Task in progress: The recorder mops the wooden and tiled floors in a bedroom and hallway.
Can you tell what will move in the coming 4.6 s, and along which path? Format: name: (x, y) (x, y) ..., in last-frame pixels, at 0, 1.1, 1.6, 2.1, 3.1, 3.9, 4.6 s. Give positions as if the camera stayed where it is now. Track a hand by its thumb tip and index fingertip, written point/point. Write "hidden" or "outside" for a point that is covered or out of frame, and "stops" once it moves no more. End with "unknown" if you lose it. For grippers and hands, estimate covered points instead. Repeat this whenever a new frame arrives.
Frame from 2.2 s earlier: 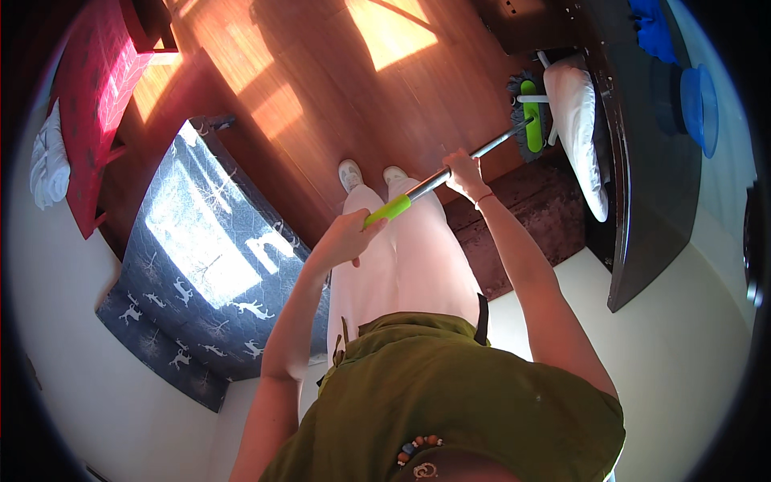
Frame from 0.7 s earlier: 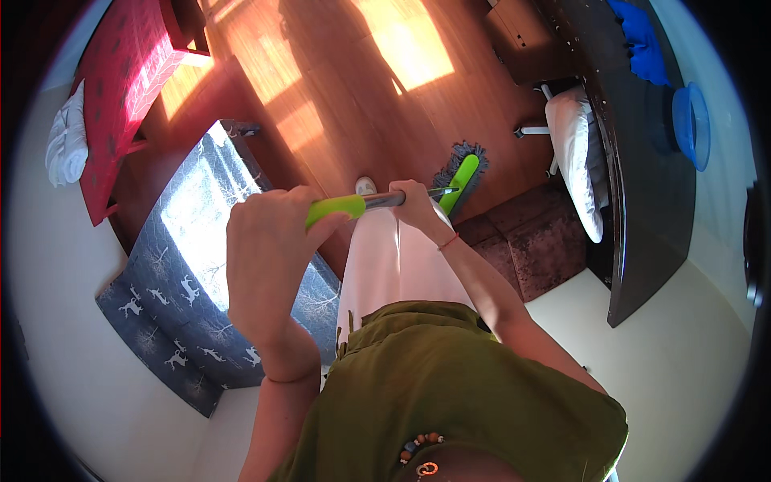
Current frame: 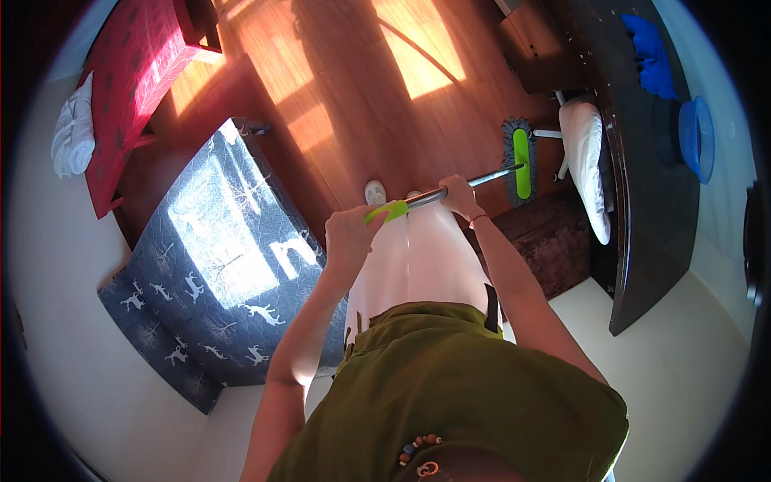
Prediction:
green flat mop with metal handle: (475, 182) (492, 159) (518, 173) (493, 174) (326, 265) (231, 130) (211, 101)
left hand: (387, 212)/(377, 219) (449, 267)/(435, 264) (470, 244)/(456, 246) (436, 277)/(424, 284) (388, 376)/(372, 380) (271, 178)/(270, 181) (281, 97)/(281, 79)
right hand: (441, 192)/(443, 194) (476, 188)/(475, 190) (496, 195)/(495, 190) (463, 209)/(460, 206) (358, 295)/(347, 290) (288, 163)/(294, 167) (276, 87)/(281, 80)

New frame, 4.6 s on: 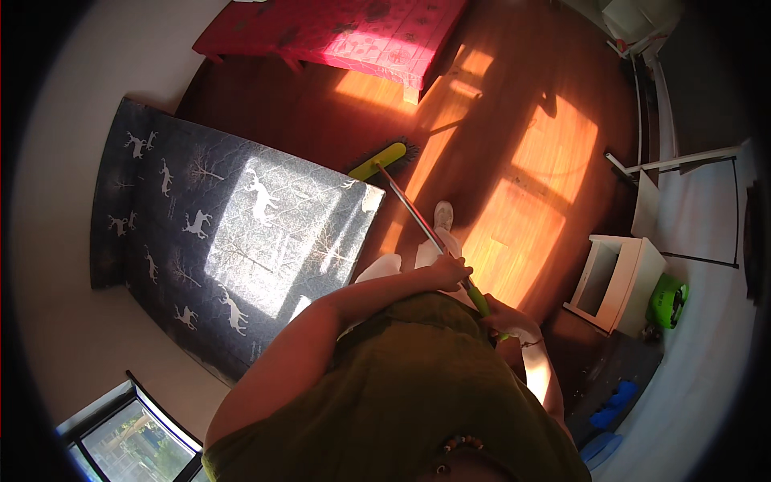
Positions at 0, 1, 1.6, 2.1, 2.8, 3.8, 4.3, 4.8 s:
green flat mop with metal handle: (418, 218) (438, 143) (353, 109) (318, 96) (298, 56) (232, 67) (204, 89) (205, 80)
left hand: (454, 288)/(465, 274) (498, 177)/(491, 174) (400, 126)/(398, 125) (367, 104)/(364, 101) (346, 64)/(350, 59) (270, 59)/(270, 57) (232, 80)/(232, 78) (239, 65)/(242, 62)
right hand: (478, 323)/(479, 310) (555, 187)/(541, 162) (440, 96)/(419, 80) (390, 71)/(371, 63) (355, 22)/(345, 20) (257, 26)/(258, 27) (230, 54)/(224, 52) (221, 36)/(222, 35)

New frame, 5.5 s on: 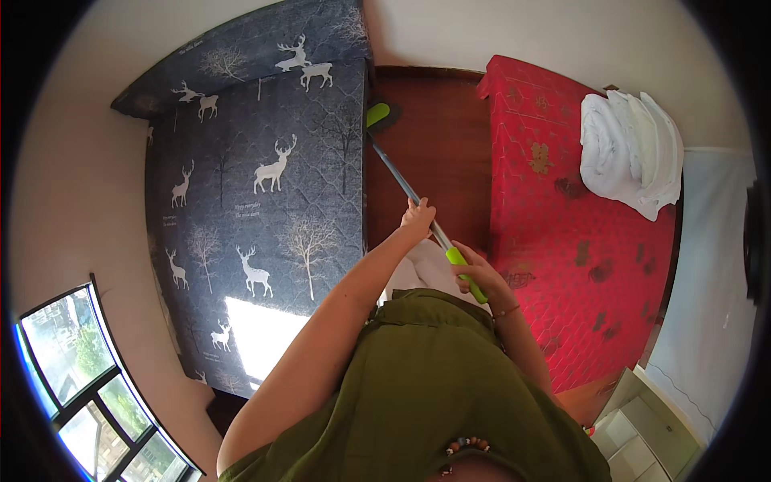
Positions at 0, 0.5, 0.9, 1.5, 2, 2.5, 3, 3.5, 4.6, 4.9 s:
green flat mop with metal handle: (407, 190) (442, 165) (446, 115) (466, 111) (459, 182) (474, 223) (475, 209) (487, 157) (436, 327) (452, 353)
left hand: (424, 227)/(429, 216) (454, 211)/(458, 205) (451, 162)/(455, 159) (454, 164)/(461, 160) (410, 231)/(419, 230) (426, 245)/(427, 244) (428, 235)/(431, 233) (450, 182)/(462, 183) (374, 327)/(389, 350) (395, 333)/(402, 346)
right hand: (452, 272)/(453, 247) (485, 248)/(485, 230) (479, 182)/(475, 174) (487, 178)/(484, 174) (416, 275)/(423, 263) (404, 261)/(418, 261) (422, 260)/(439, 252) (455, 207)/(462, 201) (367, 396)/(366, 392) (395, 388)/(396, 386)

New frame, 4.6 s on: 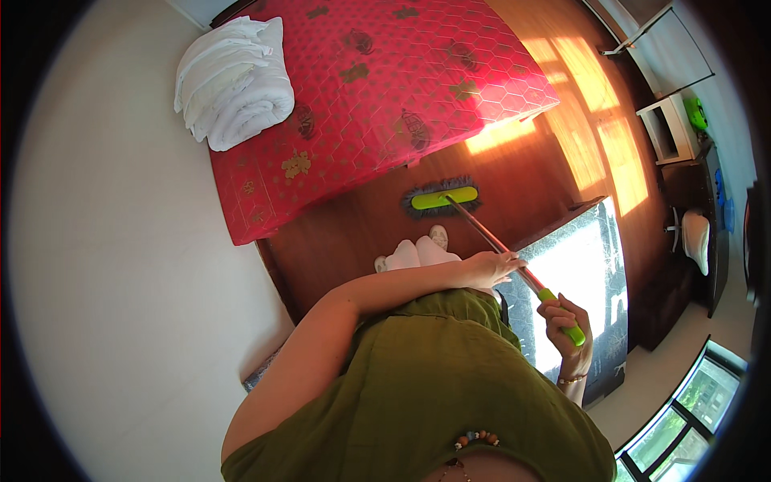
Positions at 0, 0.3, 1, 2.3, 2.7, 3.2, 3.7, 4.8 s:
green flat mop with metal handle: (487, 235) (505, 211) (469, 208) (496, 174) (463, 210) (544, 213) (472, 207) (383, 226)
left hand: (507, 283)/(523, 263) (505, 268)/(516, 255) (454, 251)/(457, 226) (442, 220)/(440, 205) (424, 203)/(427, 180) (489, 244)/(489, 228) (376, 198)/(391, 179) (283, 187)/(319, 174)
right hand: (563, 293)/(558, 297) (554, 255)/(550, 258) (443, 225)/(438, 231) (456, 184)/(459, 189) (448, 213)/(448, 213) (512, 217)/(511, 218) (440, 201)/(440, 201) (369, 207)/(367, 206)

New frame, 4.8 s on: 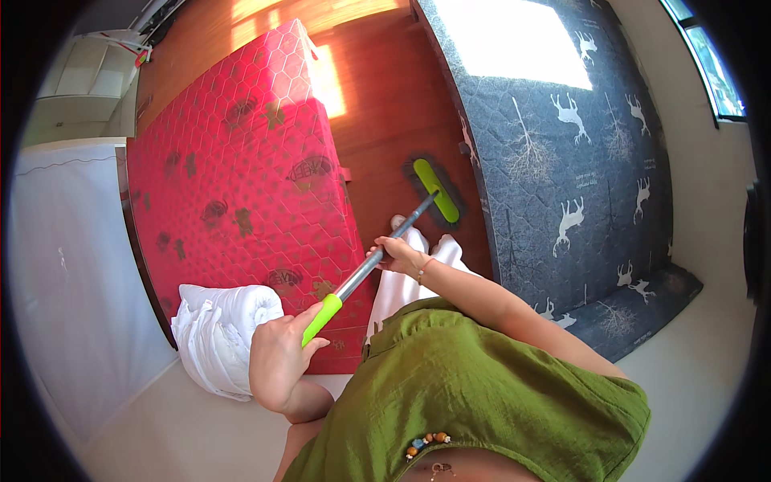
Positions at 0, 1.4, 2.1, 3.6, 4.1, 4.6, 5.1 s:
green flat mop with metal handle: (395, 234) (419, 296) (393, 224) (365, 155) (382, 58) (376, 19) outside
left hand: (325, 342)/(318, 305) (373, 341)/(373, 320) (396, 326)/(376, 326) (359, 259)/(332, 252) (407, 111)/(382, 109) (408, 55)/(406, 60) outside/(366, 3)
right hand: (376, 238)/(375, 241) (419, 276)/(413, 280) (371, 247)/(376, 252) (344, 194)/(346, 199) (373, 102)/(376, 104) (374, 59)/(378, 62) (349, 8)/(349, 12)

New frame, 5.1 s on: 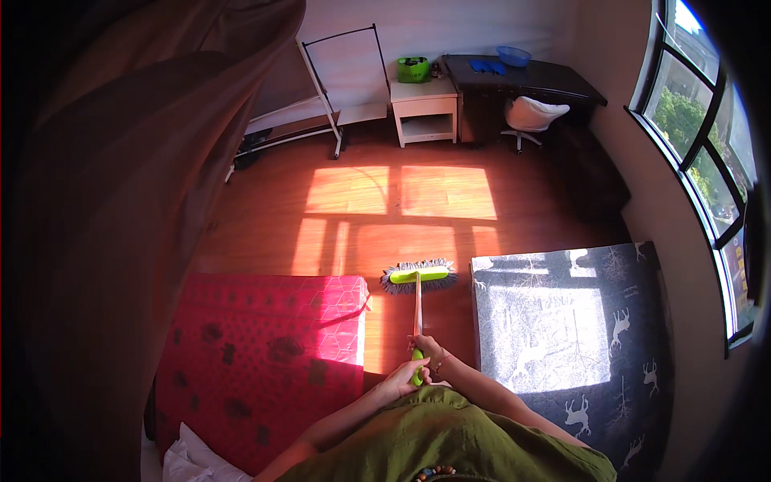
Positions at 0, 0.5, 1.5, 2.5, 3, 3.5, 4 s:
green flat mop with metal handle: (418, 313) (434, 281) (476, 240) (374, 226) (337, 204) (305, 197) (278, 193)
left hand: (430, 357)/(425, 364) (437, 317)/(436, 327) (460, 274)/(460, 276) (419, 225)/(426, 230) (377, 196)/(383, 197) (335, 182)/(343, 182) (309, 171)/(312, 178)
right hand: (411, 334)/(410, 342) (421, 302)/(422, 309) (457, 264)/(454, 267) (394, 236)/(401, 241) (356, 208)/(360, 210) (321, 200)/(325, 200) (294, 197)/(298, 197)

